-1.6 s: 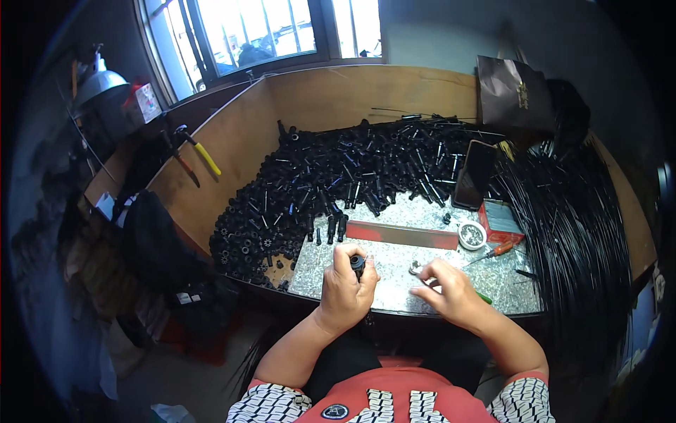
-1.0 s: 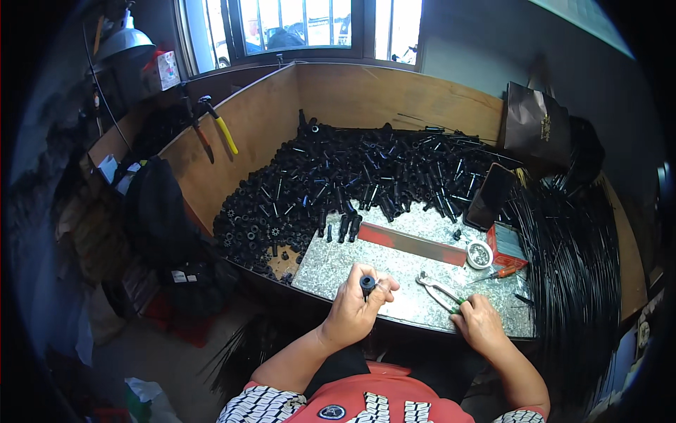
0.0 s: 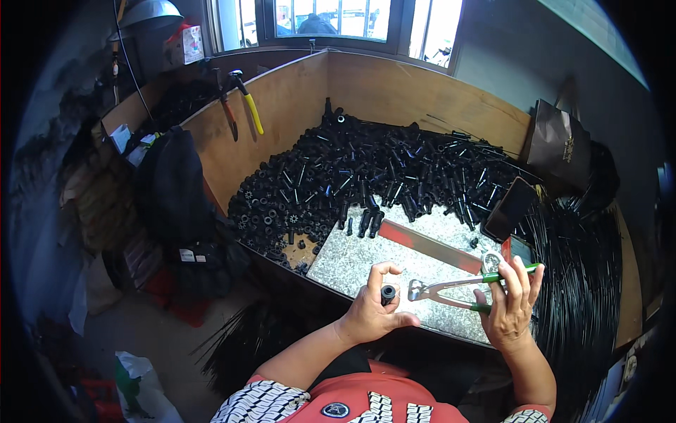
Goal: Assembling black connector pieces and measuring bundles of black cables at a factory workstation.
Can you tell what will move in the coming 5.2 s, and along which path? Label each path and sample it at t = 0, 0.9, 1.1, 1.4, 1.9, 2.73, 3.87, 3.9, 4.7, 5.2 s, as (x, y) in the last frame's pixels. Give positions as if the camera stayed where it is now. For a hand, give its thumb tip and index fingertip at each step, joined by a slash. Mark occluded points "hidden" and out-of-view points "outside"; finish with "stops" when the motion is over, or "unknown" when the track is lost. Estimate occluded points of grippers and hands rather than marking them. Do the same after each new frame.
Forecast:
green-handled pincers: (465, 293) (458, 302) (455, 307) (448, 323) (424, 349) (441, 360) (444, 338) stops
umbrella rib assembly with black plastic hub: (388, 293) (399, 298) (398, 299) (395, 307) (385, 317) (410, 322) (409, 311) (409, 312) (415, 312) (416, 315)
left hand: (416, 311)/(396, 279) (430, 312)/(416, 287) (431, 311)/(416, 293) (425, 329)/(413, 302) (408, 349)/(402, 322) (424, 351)/(418, 322) (433, 341)/(418, 313) (434, 341)/(417, 313) (441, 339)/(419, 310) (435, 349)/(427, 312)
right hand: (485, 291)/(494, 280) (486, 305)/(491, 292) (483, 308)/(494, 305) (468, 334)/(485, 328) (436, 385)/(440, 357) (453, 366)/(443, 382) (443, 364)/(461, 327) (445, 361)/(464, 324) (453, 352)/(469, 321) (459, 358)/(458, 326)

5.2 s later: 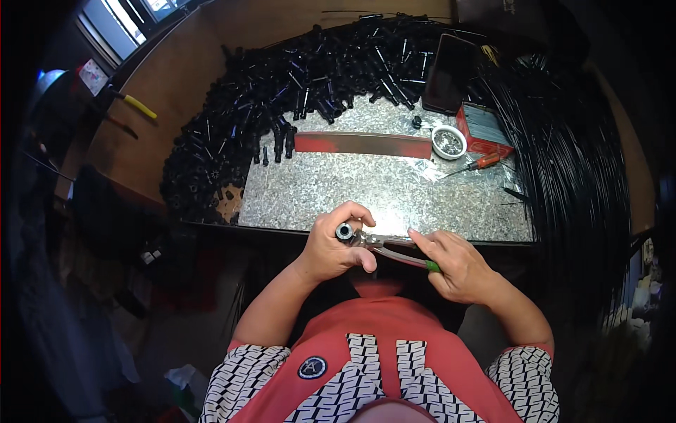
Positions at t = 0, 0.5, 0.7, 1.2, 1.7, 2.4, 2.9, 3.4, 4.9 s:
green-handled pincers: (404, 252) (400, 248) (398, 247) (388, 236) (452, 124) (424, 130) (392, 163) (354, 224) (358, 225)
umbrella rib assembly with black plastic hub: (344, 232) (337, 229) (334, 228) (317, 227) (320, 247) (319, 245) (322, 230) (319, 234) (318, 234)
left hand: (375, 271)/(366, 222) (374, 260)/(358, 219) (375, 252)/(357, 220) (360, 240)/(345, 210) (362, 265)/(339, 214) (360, 263)/(339, 214) (360, 243)/(333, 199) (350, 253)/(321, 195) (343, 254)/(325, 199)
right hand: (433, 267)/(413, 230) (432, 268)/(406, 235) (413, 269)/(399, 239) (403, 261)/(399, 228) (460, 143)/(463, 136) (442, 142)/(445, 139) (378, 182)/(382, 180) (334, 231)/(333, 225) (334, 236)/(333, 228)

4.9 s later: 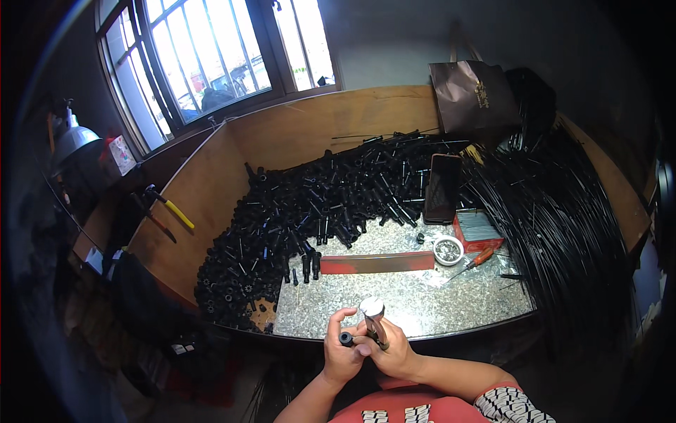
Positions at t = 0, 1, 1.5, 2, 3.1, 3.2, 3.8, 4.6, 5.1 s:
green-handled pincers: (378, 330) (387, 345) (385, 335) (383, 337) (380, 347) (379, 346) (423, 303) (438, 300) (438, 300)
umbrella rib assembly with black plastic hub: (346, 339) (324, 336) (327, 335) (328, 337) (328, 336) (327, 336) (201, 326) hidden hidden
left hand: (369, 352)/(350, 312) (352, 345)/(333, 311) (364, 340)/(340, 313) (361, 343)/(339, 314) (363, 338)/(343, 318) (360, 337)/(341, 316) (177, 326)/(201, 302) (289, 352)/(292, 359) (295, 352)/(294, 354)
right hand: (360, 340)/(358, 334) (418, 349)/(390, 327) (416, 336)/(390, 318) (421, 334)/(391, 320) (420, 351)/(390, 331) (419, 353)/(389, 331) (430, 325)/(435, 291) (576, 238)/(586, 224) (584, 226)/(586, 221)

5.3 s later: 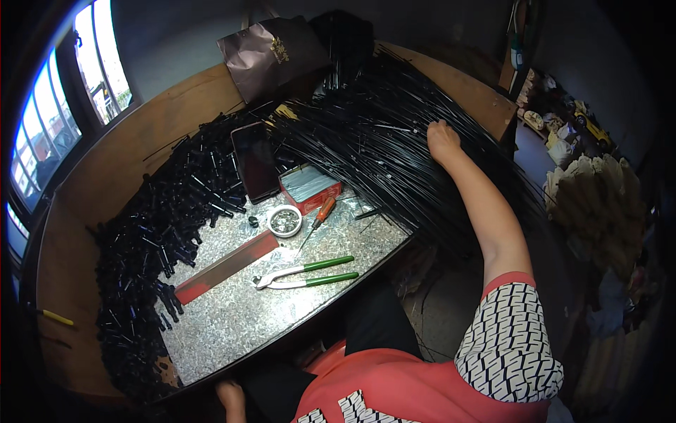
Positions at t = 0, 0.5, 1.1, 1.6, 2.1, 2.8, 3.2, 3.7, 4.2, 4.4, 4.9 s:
bundle of black umbrella ribs: (431, 133) (428, 124) (437, 72) (441, 64) (393, 44) (209, 262) (202, 278) (197, 292) (226, 284) (217, 295) (214, 309)
left hand: (231, 379)/(231, 379) (239, 374)/(238, 375) (236, 375)/(235, 374) (236, 370)/(235, 374) (266, 374)/(271, 366) (212, 261)/(191, 244) (179, 251)/(187, 245) (188, 262)/(189, 251) (236, 258)/(191, 217) (217, 268)/(202, 240) (206, 280)/(205, 270)
right hand: (435, 135)/(435, 132) (424, 124)/(432, 123) (437, 80)/(436, 77) (454, 67)/(454, 56) (396, 52)/(409, 53) (259, 266)/(245, 251) (291, 288)/(274, 260) (392, 146)/(393, 143) (324, 281)/(323, 271) (328, 296)/(325, 287) (369, 185)/(376, 183)

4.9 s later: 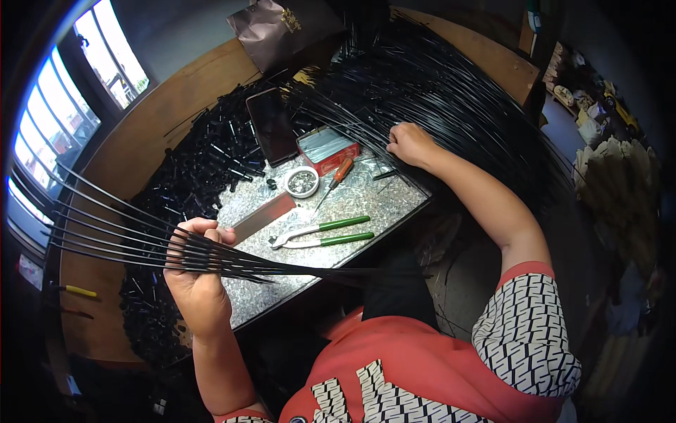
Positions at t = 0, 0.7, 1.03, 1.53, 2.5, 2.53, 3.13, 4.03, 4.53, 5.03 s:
green-handled pincers: (319, 235) (319, 235) (319, 235) (319, 235) (319, 235) (319, 235) (300, 238) (332, 234) stops
bundle of black umbrella ribs: (220, 259) (212, 244) (232, 227) (194, 229) (286, 275) (286, 270) (277, 269) (274, 263) stops
left hand: (214, 231)/(213, 221) (230, 223)/(221, 208) (256, 213)/(228, 175) (197, 215)/(197, 203) (307, 315)/(289, 274) (310, 311)/(291, 273) (309, 303)/(288, 264) (298, 298)/(289, 264) (308, 303)/(287, 264) (295, 298)/(282, 259)
right hand: (389, 146)/(396, 144) (399, 51)/(405, 48) (196, 106)/(210, 93) (270, 254)/(285, 271) (334, 298)/(334, 294) (335, 297)/(336, 293) (334, 240)/(329, 230) (255, 199)/(238, 200) (264, 163)/(250, 157) (341, 135)/(342, 136)

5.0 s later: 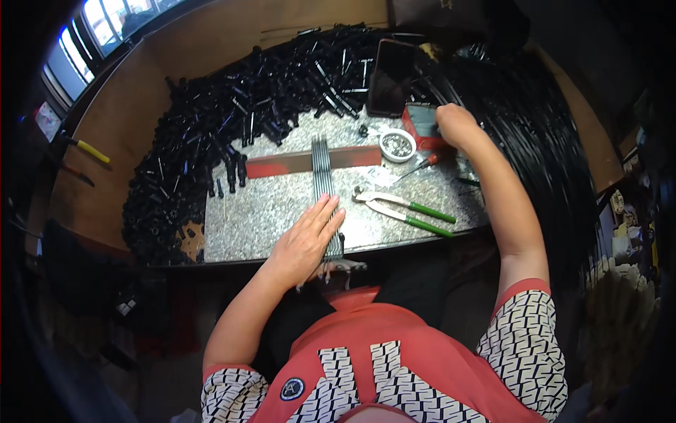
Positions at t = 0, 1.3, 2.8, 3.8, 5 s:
right hand: (446, 122)/(444, 124) (357, 145)/(354, 140) (342, 143)/(333, 141) (334, 146)/(334, 143) (397, 123)/(390, 116)

